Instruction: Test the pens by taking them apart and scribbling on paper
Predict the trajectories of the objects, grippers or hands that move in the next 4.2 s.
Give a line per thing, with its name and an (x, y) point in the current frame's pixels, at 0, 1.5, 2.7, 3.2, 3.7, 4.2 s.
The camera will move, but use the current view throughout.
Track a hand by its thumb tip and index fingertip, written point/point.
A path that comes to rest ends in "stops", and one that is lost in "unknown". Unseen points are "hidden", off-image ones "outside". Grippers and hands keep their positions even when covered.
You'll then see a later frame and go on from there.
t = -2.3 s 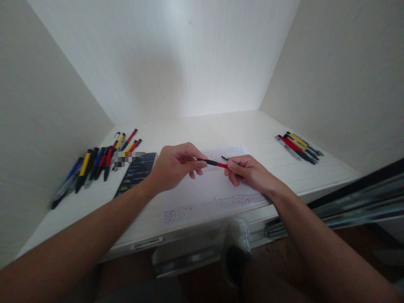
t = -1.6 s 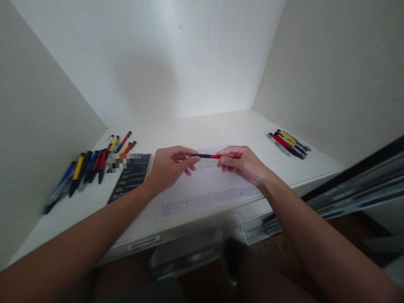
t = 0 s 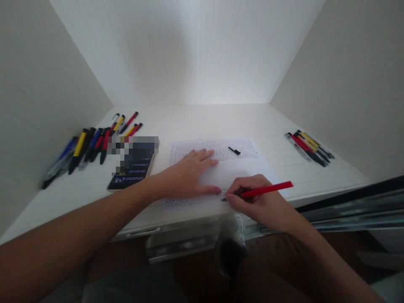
red pen with black grip: (258, 191) (257, 152) (257, 156) stops
left hand: (221, 192)/(217, 162) (223, 201)/(217, 161) stops
right hand: (227, 198)/(229, 204) (233, 155)/(233, 160) (236, 158)/(236, 163) stops

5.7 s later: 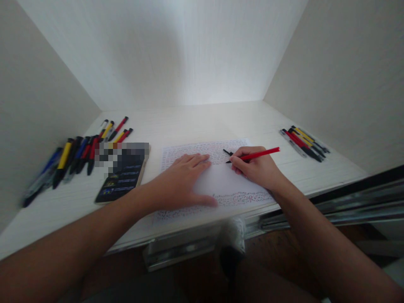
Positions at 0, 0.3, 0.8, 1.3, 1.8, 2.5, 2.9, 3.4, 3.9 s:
red pen with black grip: (252, 156) (263, 153) (244, 162) (242, 169) (256, 170) (227, 177) (227, 179) stops
small black pen cap with clip: (228, 152) (228, 152) (227, 152) (218, 153) (205, 155) (204, 152) (208, 156) (212, 159) (213, 159)
left hand: (218, 205)/(210, 164) (218, 204)/(210, 163) (217, 199)/(213, 165) (211, 164)/(216, 162) (208, 156)/(212, 152) (208, 150)/(210, 145) (210, 152)/(212, 148) (213, 159)/(215, 154) (215, 164)/(217, 153)
right hand: (233, 159)/(234, 166) (237, 152)/(237, 159) (233, 154)/(230, 151) (212, 162)/(216, 156) (236, 154)/(231, 151) (214, 182)/(228, 204) (214, 182)/(226, 204) (215, 183)/(222, 204) (214, 183)/(221, 205)

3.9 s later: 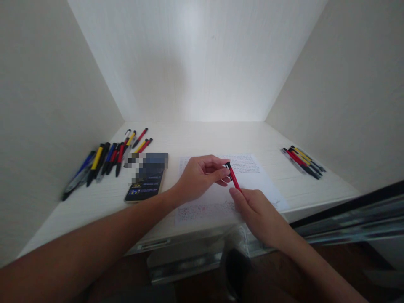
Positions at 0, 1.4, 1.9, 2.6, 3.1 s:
red pen with black grip: (239, 189) (243, 192) (292, 172) (294, 162) (293, 160)
small black pen cap with clip: (229, 169) (233, 166) (279, 160) (287, 154) (287, 152)
left hand: (231, 173)/(232, 165) (231, 174)/(230, 162) (228, 187)/(230, 188) (231, 189)/(231, 192) (231, 190)/(232, 193)
right hand: (229, 190)/(234, 210) (235, 180)/(234, 197) (288, 168)/(287, 173) (292, 161)/(294, 164) (290, 155)/(303, 156)

